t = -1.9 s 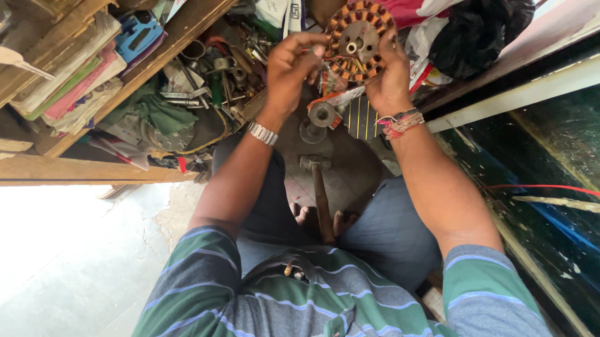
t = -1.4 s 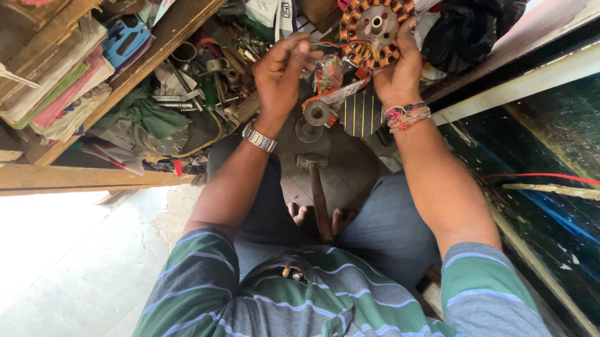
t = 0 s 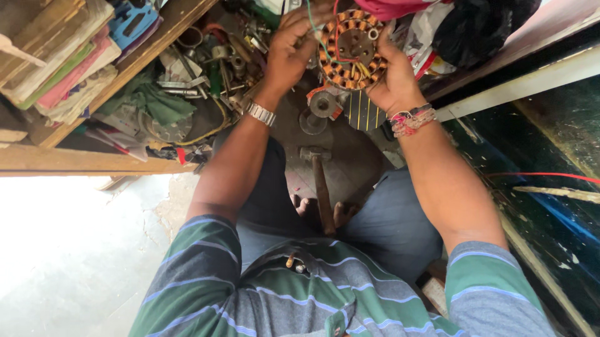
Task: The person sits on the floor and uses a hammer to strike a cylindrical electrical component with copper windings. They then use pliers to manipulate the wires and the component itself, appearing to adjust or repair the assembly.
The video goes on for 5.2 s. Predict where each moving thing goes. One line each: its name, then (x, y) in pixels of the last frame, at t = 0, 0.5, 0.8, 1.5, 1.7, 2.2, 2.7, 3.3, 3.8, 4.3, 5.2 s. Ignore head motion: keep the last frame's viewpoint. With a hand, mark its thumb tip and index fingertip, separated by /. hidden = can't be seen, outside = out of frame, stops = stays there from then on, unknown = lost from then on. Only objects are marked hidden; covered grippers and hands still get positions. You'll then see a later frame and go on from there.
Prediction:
round stator with copper windings: (353, 50) (343, 67) (336, 77) (327, 104) stops
red electrical wire: (548, 174) (548, 174) (548, 174) (548, 174) (548, 174) (548, 174) (532, 177) (543, 212) (519, 135) (518, 139) (527, 184)
left hand: (324, 40)/(327, 20) (343, 75)/(338, 59) (337, 70)/(325, 61) (329, 106)/(329, 92) (327, 108)/(329, 93) (322, 106)/(325, 85) (266, 91)/(262, 74) (311, 73)/(307, 71) (336, 87)/(335, 87) (330, 75)/(330, 76) (313, 69)/(305, 60)
right hand: (388, 29)/(360, 31) (369, 39)/(347, 44) (359, 48)/(341, 56) (383, 45)/(380, 47) (383, 48)/(382, 55) (381, 52)/(386, 50) (426, 164)/(429, 162) (409, 141)/(412, 132) (342, 82)/(341, 81) (346, 77)/(346, 78) (330, 94)/(334, 90)

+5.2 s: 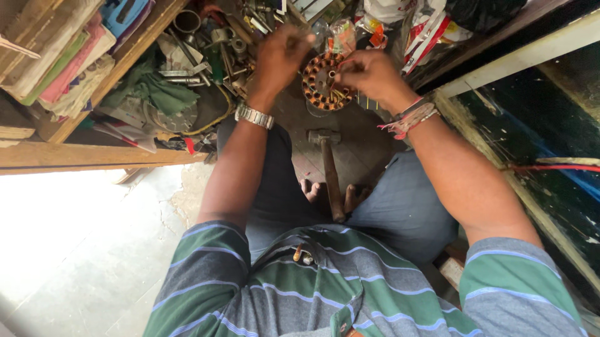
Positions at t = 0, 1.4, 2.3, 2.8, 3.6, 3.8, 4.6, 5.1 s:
red electrical wire: (558, 168) (561, 179) (551, 112) (584, 145) outside outside outside (596, 137)
beige sheathed cable: (568, 160) (568, 160) (568, 160) (568, 160) outside outside (388, 114) (404, 82)
left hand: (317, 49)/(308, 40) (343, 56)/(340, 58) (322, 22)/(322, 21) (291, 8)/outside (327, 45)/(327, 24) (364, 103)/(372, 91) (425, 89)/(435, 78) (400, 89)/(395, 48)
right hand: (337, 75)/(340, 71) (366, 95)/(368, 98) (400, 75)/(399, 72) (438, 169)/(437, 164) (579, 167)/(579, 159) (562, 145)/(564, 144) (473, 150)/(467, 123) (467, 89)/(466, 83)

